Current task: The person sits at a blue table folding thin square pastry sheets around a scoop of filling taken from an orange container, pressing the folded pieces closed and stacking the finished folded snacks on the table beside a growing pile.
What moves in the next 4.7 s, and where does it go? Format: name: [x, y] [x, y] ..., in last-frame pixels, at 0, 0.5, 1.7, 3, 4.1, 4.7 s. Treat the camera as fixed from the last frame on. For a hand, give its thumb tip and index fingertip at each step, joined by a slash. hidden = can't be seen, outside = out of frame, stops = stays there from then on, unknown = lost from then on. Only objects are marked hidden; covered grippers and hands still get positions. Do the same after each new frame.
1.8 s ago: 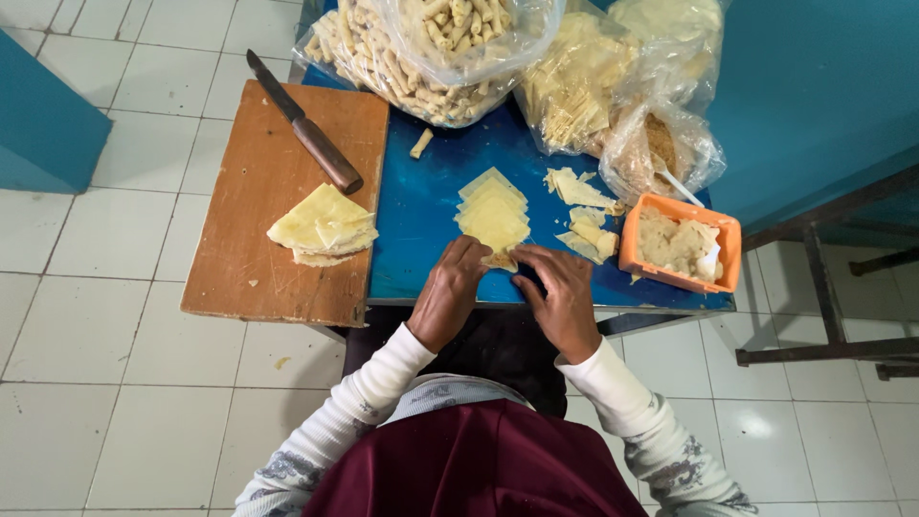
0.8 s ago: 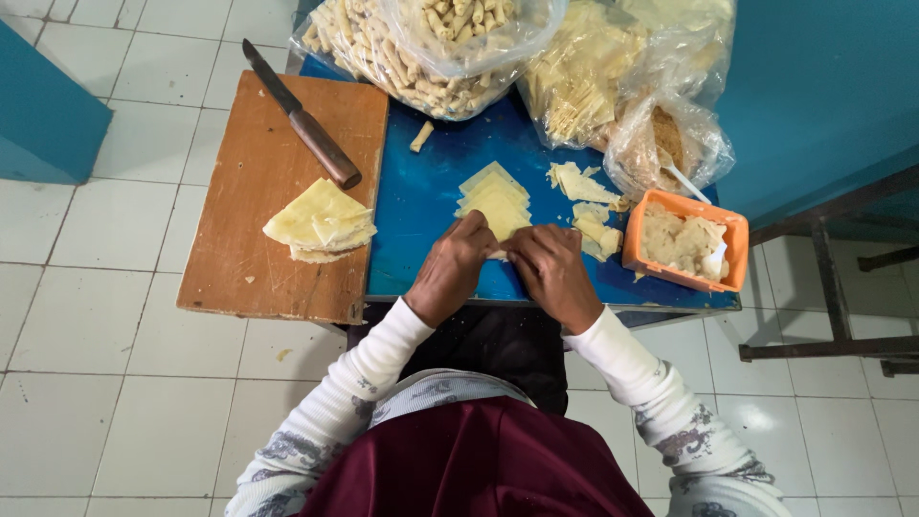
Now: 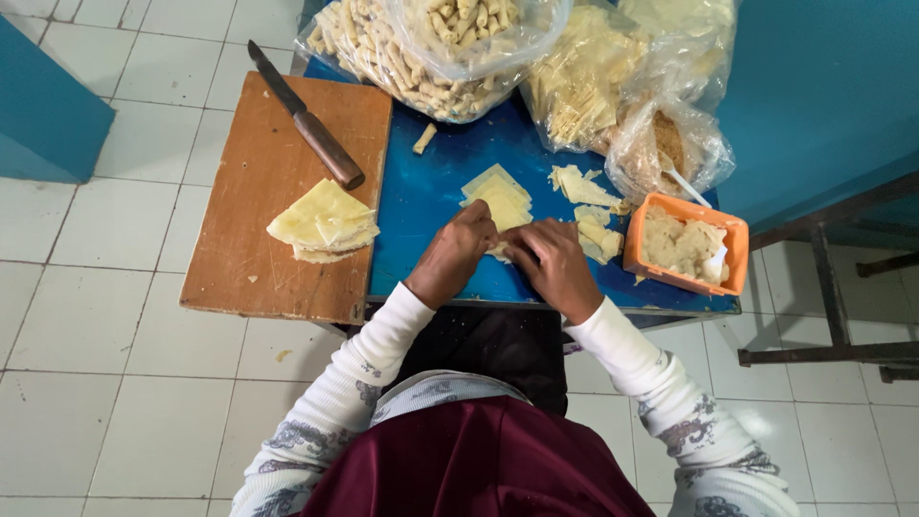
thin yellow pastry sheet: [501, 234] [498, 236] [496, 236] [516, 138] hidden hidden
left hand: [490, 240]/[490, 241] [476, 244]/[487, 233] [464, 294]/[484, 256] [471, 289]/[490, 256] [469, 291]/[487, 258] [455, 291]/[479, 259]
right hand: [503, 251]/[507, 239] [502, 249]/[505, 240] [524, 246]/[502, 215] [530, 133]/[523, 126] outside [687, 176]/[682, 179]

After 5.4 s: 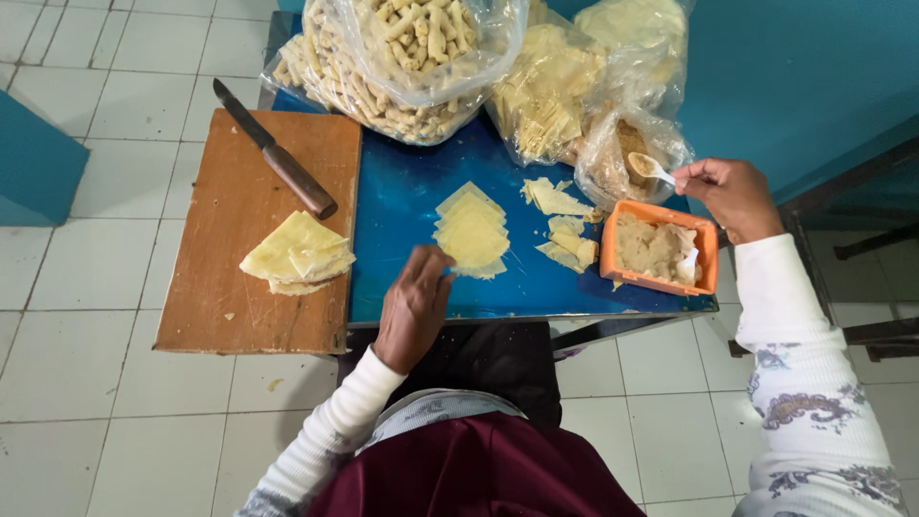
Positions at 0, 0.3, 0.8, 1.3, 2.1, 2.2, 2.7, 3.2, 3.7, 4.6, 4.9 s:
white plastic spoon: [659, 172] [542, 212] [497, 254] [498, 263] [654, 169] [653, 155] [646, 180] stops
left hand: [449, 277]/[448, 267] [454, 268]/[438, 260] [452, 262]/[450, 261] [453, 261]/[450, 246] [463, 260]/[465, 234] [465, 264]/[466, 233] [457, 268]/[453, 234] [450, 259]/[442, 253] [445, 244]/[443, 248] [467, 250]/[460, 234] [473, 258]/[465, 240]
right hand: [676, 178]/[668, 169] [563, 217]/[557, 208] [515, 261]/[516, 255] [521, 274]/[518, 267] [669, 162]/[671, 175] [658, 146]/[666, 157] [505, 272]/[518, 262] [507, 262]/[513, 262] [508, 262]/[513, 263] [500, 258]/[501, 247] [492, 271]/[493, 258]

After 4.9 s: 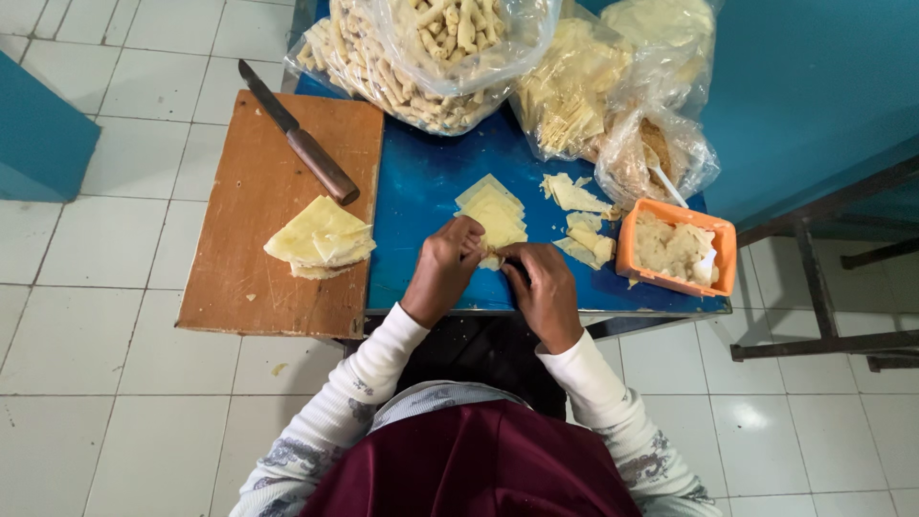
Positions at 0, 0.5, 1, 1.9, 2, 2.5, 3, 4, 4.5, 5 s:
thin yellow pastry sheet: [495, 237] [495, 232] [494, 237] [494, 234] [494, 234] [492, 232] [492, 233] [518, 171] hidden hidden
right hand: [504, 265]/[506, 252] [508, 240]/[512, 237] [497, 256]/[503, 243] [495, 253]/[501, 242] [493, 250]/[500, 241] [489, 247]/[498, 236] [508, 254]/[495, 228] [515, 156]/[521, 112] [656, 125]/[658, 129] [664, 183]/[669, 180]

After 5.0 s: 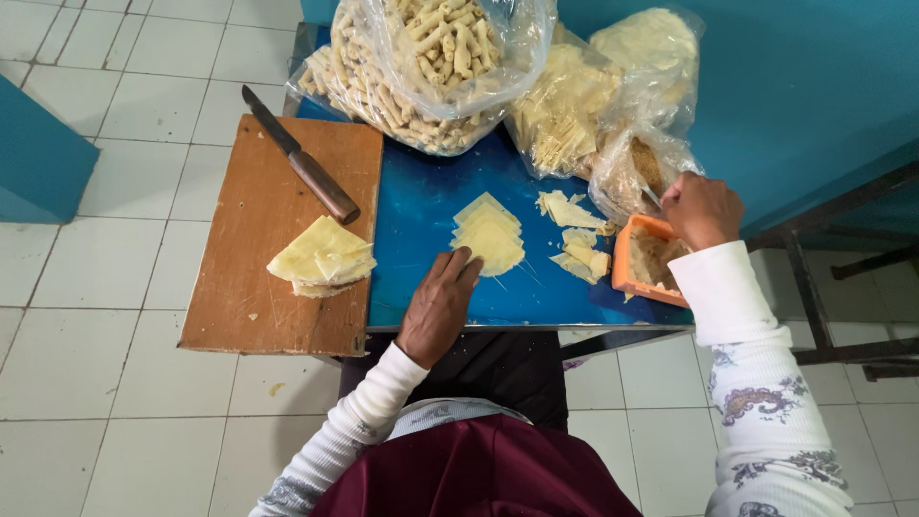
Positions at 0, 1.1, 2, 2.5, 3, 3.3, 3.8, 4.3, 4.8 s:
white plastic spoon: [652, 197] [646, 191] [655, 193] [671, 189] [566, 217] [515, 248] [515, 243] [520, 243] [654, 182]
left hand: [475, 283]/[478, 257] [471, 282]/[475, 258] [453, 263]/[451, 266] [462, 261]/[460, 266] [463, 261]/[457, 252] [467, 259]/[460, 238] [472, 252]/[468, 227] [471, 253]/[465, 228] [466, 257]/[460, 231]
right hand: [656, 198]/[660, 196] [637, 172]/[639, 172] [637, 176]/[643, 176] [664, 184]/[662, 185] [570, 224]/[565, 227] [529, 250]/[533, 243] [537, 240]/[538, 239] [546, 240]/[544, 240] [664, 189]/[664, 187]

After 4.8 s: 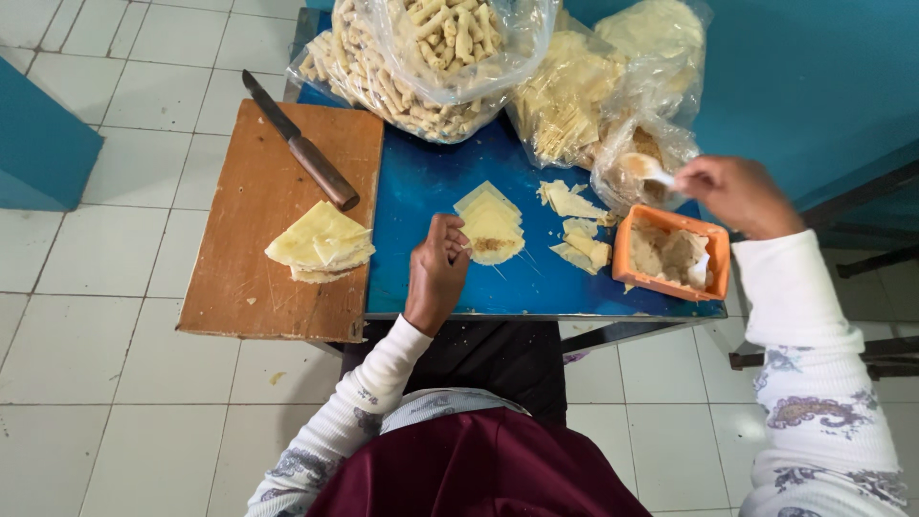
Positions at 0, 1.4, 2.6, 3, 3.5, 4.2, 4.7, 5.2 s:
white plastic spoon: [658, 174] [668, 190] stops
left hand: [467, 248]/[461, 222] [469, 250]/[466, 223] [468, 250]/[464, 224] [469, 249]/[465, 224] [470, 248]/[467, 223] [497, 269]/[484, 229] [479, 242]/[482, 241] [485, 257]/[483, 244]
right hand: [667, 181]/[667, 179] [514, 262]/[501, 243] [519, 245]/[524, 236] [518, 241]/[525, 234] [519, 237]/[522, 224] [506, 249]/[504, 244] [503, 235]/[503, 230] [499, 251]/[499, 239]

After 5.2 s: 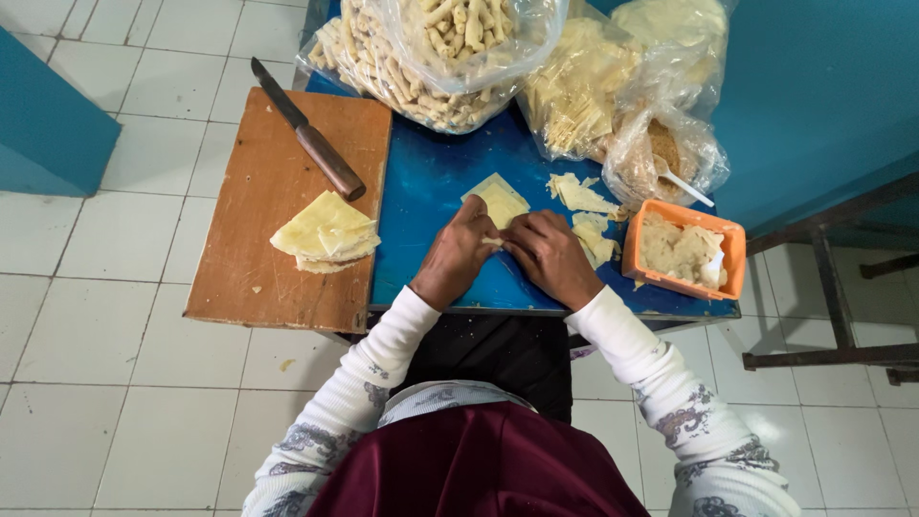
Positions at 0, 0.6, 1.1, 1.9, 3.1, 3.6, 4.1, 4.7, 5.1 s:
thin yellow pastry sheet: [498, 228] [499, 221] [494, 223] [493, 225] [497, 221] [492, 223] [498, 197] [505, 184] [498, 228]
left hand: [493, 250]/[491, 237] [490, 228]/[487, 225] [483, 225]/[489, 217] [480, 245]/[487, 223] [489, 225]/[482, 227] [477, 246]/[474, 222] [470, 258]/[485, 236] [478, 251]/[487, 232] [494, 233]/[497, 217]
right hand: [508, 244]/[507, 232] [501, 234]/[506, 225] [499, 234]/[504, 225] [500, 233]/[503, 226] [497, 236]/[505, 221] [509, 244]/[500, 223] [520, 208]/[486, 176] [506, 189]/[509, 145] [511, 229]/[508, 217]

